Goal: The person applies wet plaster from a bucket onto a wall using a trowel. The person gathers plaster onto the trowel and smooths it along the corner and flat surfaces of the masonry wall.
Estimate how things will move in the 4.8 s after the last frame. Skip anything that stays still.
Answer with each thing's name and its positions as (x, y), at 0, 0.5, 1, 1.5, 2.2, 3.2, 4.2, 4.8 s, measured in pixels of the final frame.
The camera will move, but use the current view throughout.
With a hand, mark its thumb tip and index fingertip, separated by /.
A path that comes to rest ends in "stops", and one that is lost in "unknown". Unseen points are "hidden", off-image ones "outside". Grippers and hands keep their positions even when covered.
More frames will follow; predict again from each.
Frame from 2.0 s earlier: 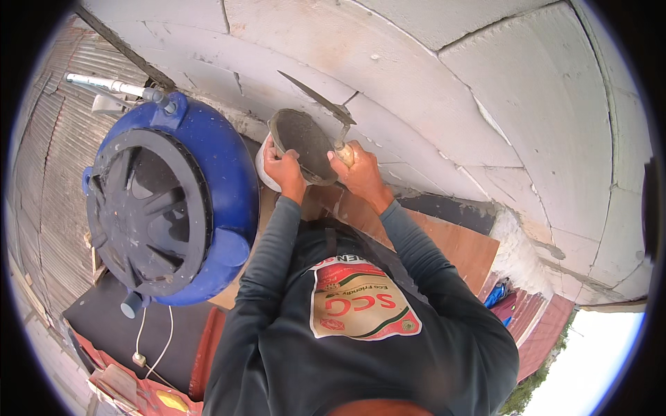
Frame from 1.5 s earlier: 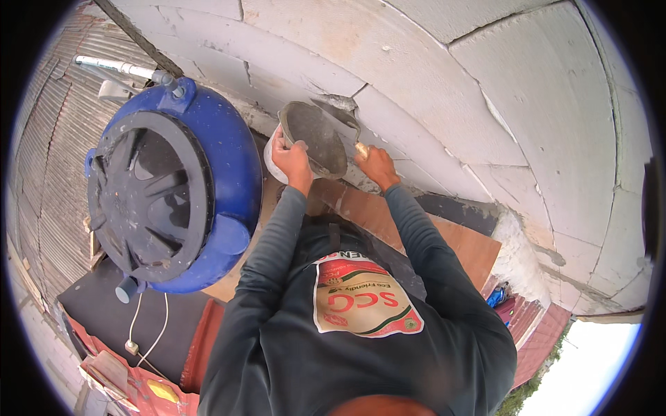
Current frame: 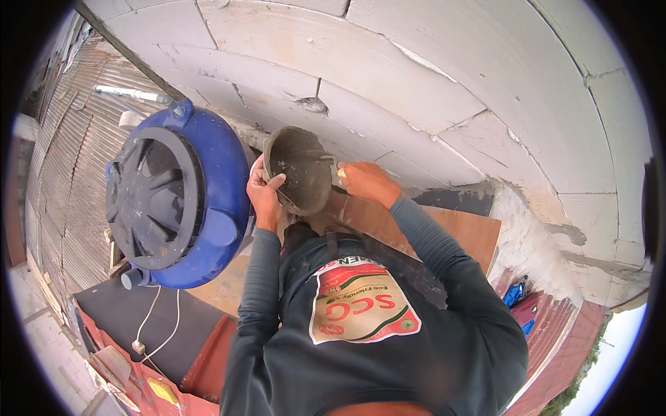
white plaster bucket with gray interior: (298, 171) (293, 225) (291, 209) (284, 249) (288, 153) (277, 155) stops
wooden-handled trowel: (322, 159) (304, 199) (325, 125) (319, 123) (363, 93) (364, 96) (334, 94) (320, 106)
left hand: (282, 179)/(273, 155) (279, 236)/(261, 215) (277, 225)/(264, 213) (283, 265)/(272, 262) (285, 160)/(280, 165) (286, 148)/(276, 155) (277, 141)/(275, 153) (279, 149)/(275, 152)
right hand: (343, 179)/(345, 172) (328, 222)/(328, 218) (342, 160)/(349, 149) (335, 150)/(343, 145) (318, 135)/(331, 133) (327, 139)/(334, 138) (323, 141)/(329, 136) (328, 147)/(334, 144)

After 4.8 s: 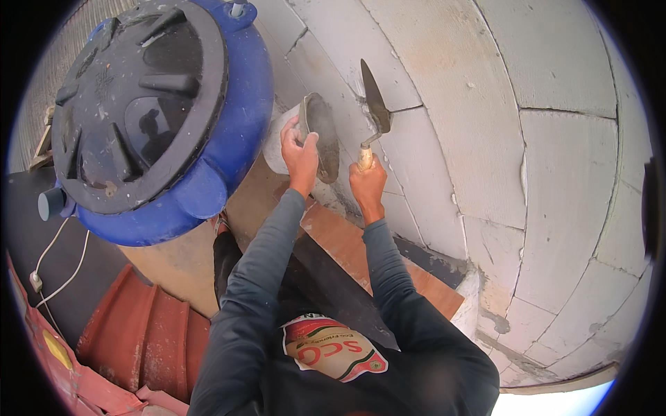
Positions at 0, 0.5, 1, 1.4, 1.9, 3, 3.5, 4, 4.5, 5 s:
white plaster bucket with gray interior: (307, 137) (314, 129) (315, 135) (315, 130) (321, 134) (318, 136) (335, 195) (227, 316) (141, 385) (145, 403)
wooden-handled trowel: (377, 116) (410, 149) (387, 132) (428, 121) (375, 129) (374, 118) (371, 176) (249, 289) (140, 401) outside
left hand: (314, 132)/(306, 131) (318, 123)/(312, 133) (318, 126)/(310, 137) (317, 127)/(312, 137) (320, 130)/(316, 140) (318, 132)/(314, 132) (308, 197)/(307, 183) (195, 345)/(181, 344) (153, 402)/(138, 400) (157, 407)/(154, 409)
right hand: (358, 160)/(364, 160) (375, 167)/(380, 168) (373, 177)/(379, 176) (384, 168)/(390, 167) (373, 170)/(379, 169) (360, 169)/(369, 166) (391, 216)/(390, 199) (290, 310)/(288, 293) outside/(172, 397) outside

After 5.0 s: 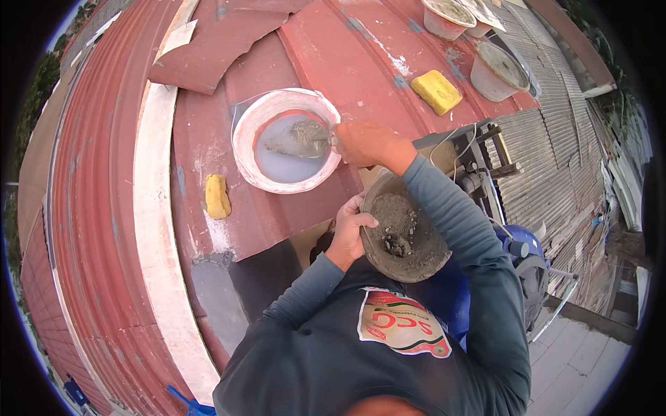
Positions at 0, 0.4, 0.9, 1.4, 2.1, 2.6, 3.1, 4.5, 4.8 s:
white plaster bucket with gray interior: (404, 229) (395, 236) (324, 247) (324, 247) (411, 227) (421, 218) (433, 247) (442, 295) (446, 307)
wooden-handled trowel: (313, 139) (315, 140) (314, 120) (347, 208) (419, 250) (411, 238) (421, 268) (442, 298) (416, 310)
left hand: (375, 222)/(369, 208) (366, 251)/(356, 242) (296, 278)/(280, 269) (296, 276)/(280, 267) (386, 233)/(376, 233) (398, 200)/(392, 203) (411, 234)/(406, 227) (444, 275)/(438, 273) (443, 293)/(446, 285)
right hand: (339, 150)/(346, 142) (331, 132)/(330, 127) (335, 112)/(329, 109) (385, 209)/(378, 196) (425, 258)/(430, 258) (419, 276)/(422, 264) (409, 288)/(411, 288) (426, 309)/(425, 308) (407, 319)/(403, 314)

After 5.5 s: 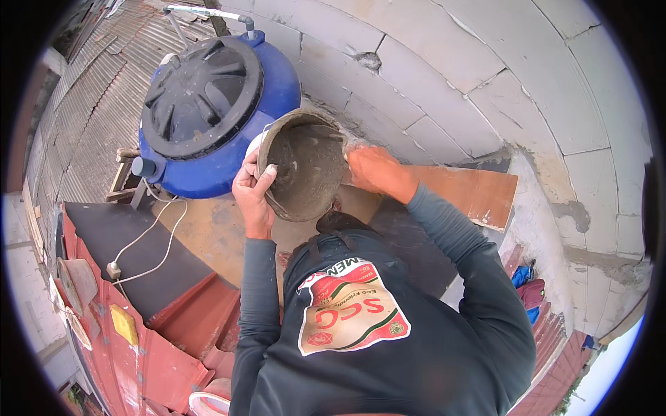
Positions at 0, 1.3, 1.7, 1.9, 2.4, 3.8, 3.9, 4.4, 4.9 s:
white plaster bucket with gray interior: (301, 165) (343, 96) (336, 100) (338, 102) (342, 88) (344, 90) (344, 90) (346, 92) (352, 87)
wooden-handled trowel: (335, 140) (348, 129) (366, 113) (371, 112) (413, 66) (376, 94) (370, 93) (353, 114) (353, 102)
left hand: (272, 170)/(263, 177) (316, 92)/(306, 94) (309, 99)/(306, 86) (318, 107)/(310, 91) (328, 87)/(319, 74) (329, 95)/(323, 90) stops
right hand: (354, 172)/(352, 160) (363, 141)/(356, 146) (385, 130)/(377, 135) (397, 114)/(385, 123) (428, 86)/(420, 89) (384, 113)/(387, 110) (383, 113)/(386, 111) (366, 131)/(368, 132) (364, 130)/(364, 130)

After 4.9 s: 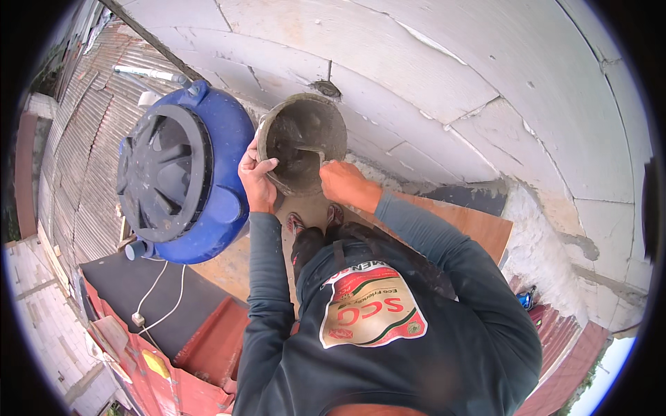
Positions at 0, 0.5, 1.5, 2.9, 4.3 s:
white plaster bucket with gray interior: (302, 145) (299, 144) (295, 147) (293, 124) (293, 125)
wooden-handled trowel: (312, 152) (312, 157) (310, 177) (353, 90) (344, 112)
left hand: (274, 163)/(263, 162) (270, 164)/(258, 159) (260, 171)/(252, 172) (284, 113)/(276, 109) (288, 115)/(284, 122)
right hand: (328, 184)/(330, 182) (331, 182)/(337, 182) (334, 178)/(324, 187) (374, 109)/(369, 114) (340, 136)/(348, 142)

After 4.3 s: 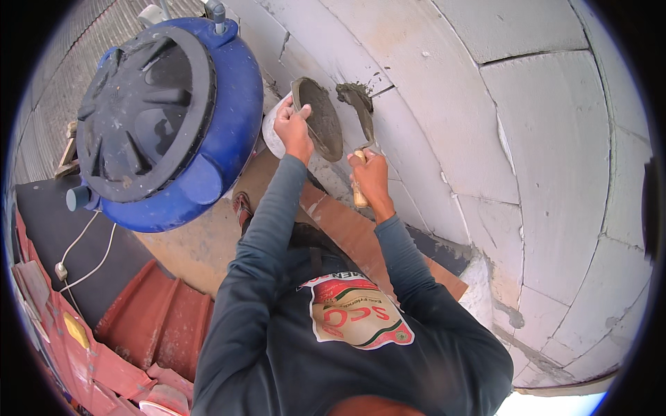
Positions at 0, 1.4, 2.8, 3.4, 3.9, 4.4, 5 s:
wooden-handled trowel: (365, 131) (345, 130) (365, 143) (356, 123) (375, 132) (380, 125) (371, 120)
left hand: (308, 106)/(301, 112) (308, 109)/(300, 117) (304, 110)/(296, 119) (298, 112)/(289, 98) (301, 109)/(288, 97) (298, 112)/(286, 97) (296, 121)/(286, 105)
right hand: (351, 153)/(354, 161) (335, 145)/(347, 137) (359, 168)/(364, 157) (343, 145)/(350, 141) (368, 166)/(375, 156) (375, 153)/(378, 146) (364, 150)/(370, 143)

